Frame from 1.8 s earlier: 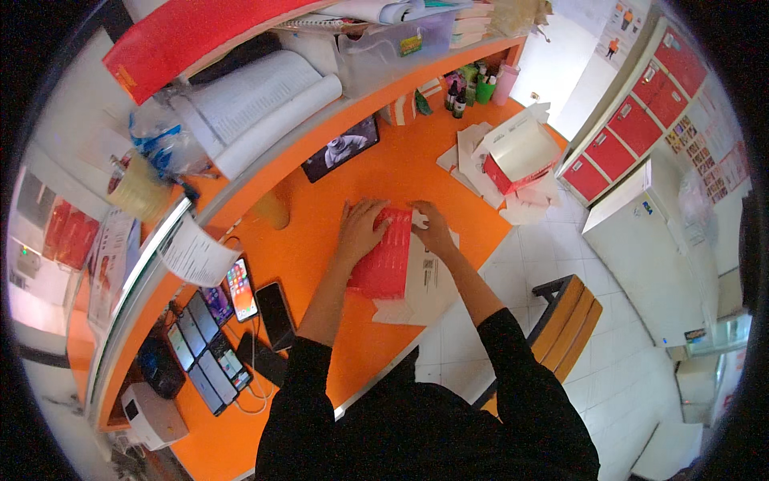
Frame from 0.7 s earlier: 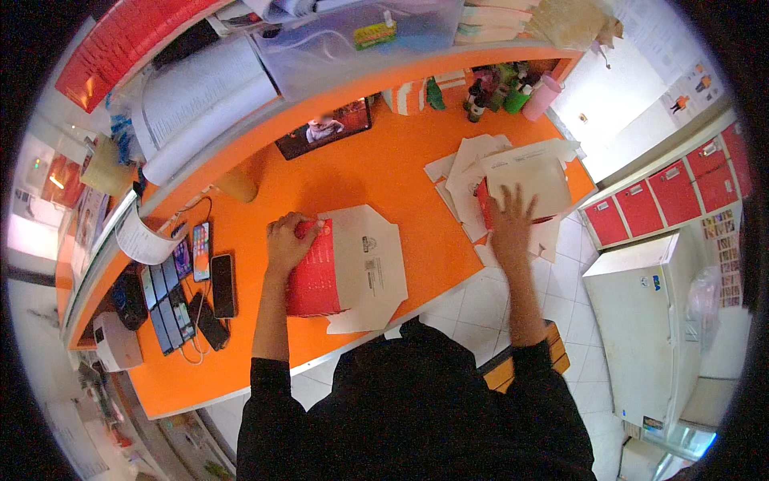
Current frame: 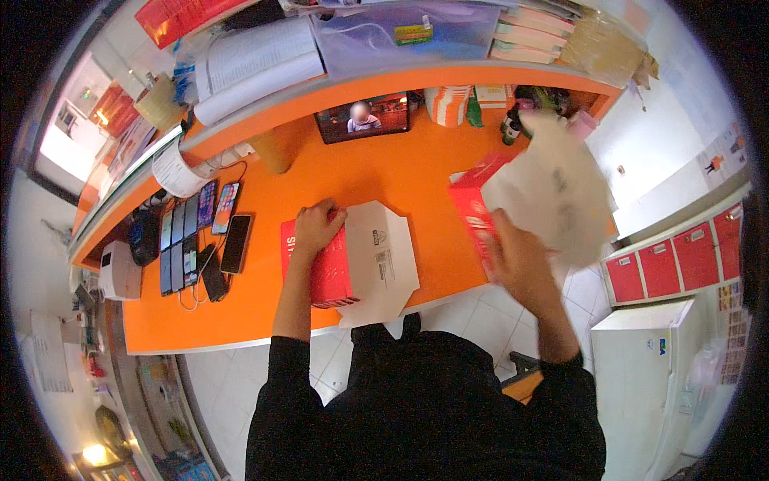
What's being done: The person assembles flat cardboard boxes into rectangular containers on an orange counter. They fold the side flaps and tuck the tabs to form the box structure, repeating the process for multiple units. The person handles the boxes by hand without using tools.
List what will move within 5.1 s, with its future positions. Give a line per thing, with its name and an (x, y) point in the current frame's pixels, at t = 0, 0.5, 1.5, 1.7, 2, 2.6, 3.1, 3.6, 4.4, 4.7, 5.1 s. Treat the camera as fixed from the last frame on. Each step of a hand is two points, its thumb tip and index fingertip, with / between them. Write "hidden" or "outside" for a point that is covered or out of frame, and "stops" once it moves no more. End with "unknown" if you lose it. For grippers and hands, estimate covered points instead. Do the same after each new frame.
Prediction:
stack of nested red cardboard boxes: (327, 265) (326, 267) (319, 269) (318, 269) (314, 267) (316, 268) (312, 265) (313, 242) (324, 240) (324, 240) (316, 234)
red and white cardboard box: (529, 204) (388, 251) (375, 261) (379, 260) (372, 260) (374, 268) (367, 263) (348, 268) (345, 276) (346, 274) (336, 266)
left hand: (344, 211)/(333, 212) (343, 206)/(334, 212) (339, 209)/(332, 213) (337, 211)/(330, 215) (338, 209)/(331, 215) (341, 207)/(331, 217) (342, 209)/(333, 216) (302, 258)/(277, 252) (328, 300)/(298, 279) (327, 298)/(297, 279) (323, 293)/(294, 260)
right hand: (485, 243)/(489, 220) (394, 221)/(396, 197) (369, 226)/(351, 214) (372, 230)/(351, 217) (372, 231)/(348, 223) (374, 237)/(367, 228) (367, 232)/(363, 224) (371, 245)/(370, 235) (380, 260)/(371, 233) (381, 255)/(377, 231) (376, 251)/(352, 222)

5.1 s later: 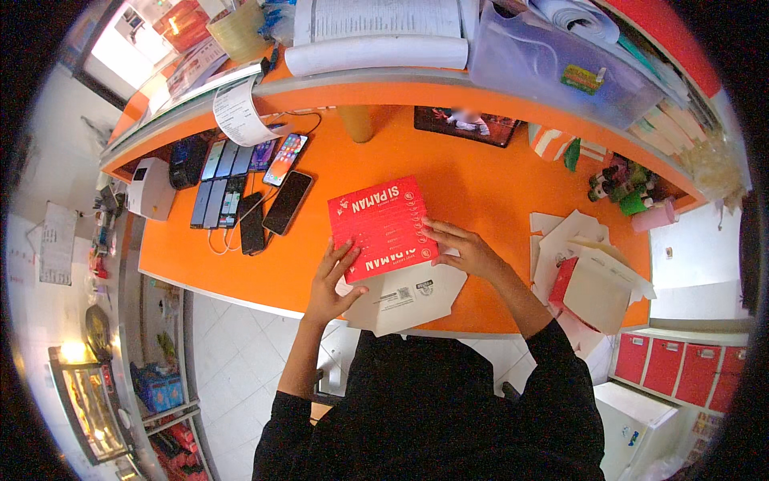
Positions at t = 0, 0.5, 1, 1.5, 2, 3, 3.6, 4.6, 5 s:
red and white cardboard box: (394, 274) (392, 271) (397, 276) (400, 269) (414, 264) hidden hidden hidden hidden
red and white cardboard box: (594, 289) (594, 289) (594, 289) (600, 283) (515, 292) (415, 277) (415, 290) (416, 280) (413, 274)
left hand: (368, 290)/(348, 247) (356, 277)/(355, 252) (352, 275)/(339, 242) (362, 280)/(337, 248) (375, 285)/(348, 254) (376, 279)/(362, 244) (378, 265)/(371, 237) (370, 268)/(369, 242) (370, 269)/(366, 241)
right hand: (435, 264)/(423, 229) (433, 252)/(422, 231) (479, 260)/(478, 236) (587, 313)/(585, 311) (511, 281)/(514, 267) (449, 258)/(453, 228) (448, 277)/(452, 242) (442, 250)/(439, 227) (443, 260)/(447, 248)

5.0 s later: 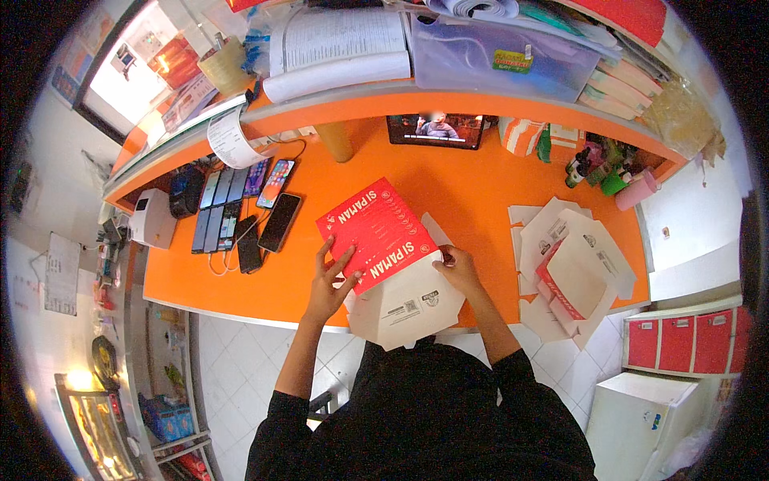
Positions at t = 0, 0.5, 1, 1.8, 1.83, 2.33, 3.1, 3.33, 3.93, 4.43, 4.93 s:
red and white cardboard box: (402, 279) (400, 281) (398, 285) (391, 281) stops
left hand: (359, 274)/(353, 249) (358, 274)/(350, 249) (384, 250)/(381, 219) (365, 298)/(332, 267) (369, 301)/(338, 268) (363, 290)/(328, 260) (350, 293)/(340, 257) (350, 291)/(340, 257) (347, 285)/(338, 253) (359, 287)/(336, 257) (356, 287)/(331, 265)
right hand: (430, 264)/(433, 252) (425, 266)/(428, 251) (425, 268)/(425, 256) (421, 264)/(427, 246) (421, 264)/(427, 246) (418, 262)/(424, 232) (425, 263)/(408, 241) (427, 256)/(410, 241) (426, 250)/(409, 229) (419, 262)/(411, 223) (460, 266)/(467, 229)

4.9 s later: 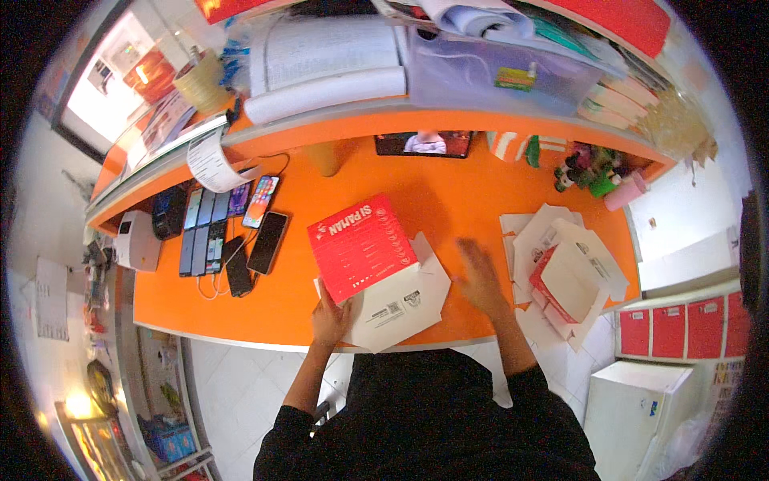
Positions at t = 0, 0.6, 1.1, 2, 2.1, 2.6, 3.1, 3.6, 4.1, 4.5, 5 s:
stack of nested red cardboard boxes: (362, 245) (370, 234) (374, 236) (380, 231) (379, 231) (381, 233) (386, 233) (379, 235) (373, 238) stops
red and white cardboard box: (384, 291) (402, 276) (398, 286) hidden hidden hidden hidden hidden hidden hidden hidden
red and white cardboard box: (570, 277) (521, 285) (454, 269) (447, 279) (447, 278) (425, 284) (419, 292) (412, 287) (402, 288) (397, 287) (387, 289)
left hand: (349, 304)/(322, 283) (371, 295)/(338, 274) (374, 301)/(340, 274) (384, 290)/(367, 262) (384, 290)/(368, 262) (374, 292)/(362, 262) (397, 264)/(395, 234) (388, 264)/(387, 234) (384, 267)/(382, 238) (356, 274)/(328, 243) (359, 303)/(334, 280)
right hand: (453, 278)/(458, 241) (501, 282)/(502, 270) (461, 246)/(477, 209) (472, 242)/(469, 221) (473, 240)/(469, 220) (449, 253)/(447, 228) (455, 269)/(447, 239) (442, 255)/(430, 238) (432, 270)/(432, 258) (426, 268)/(423, 243) (422, 271)/(427, 253)

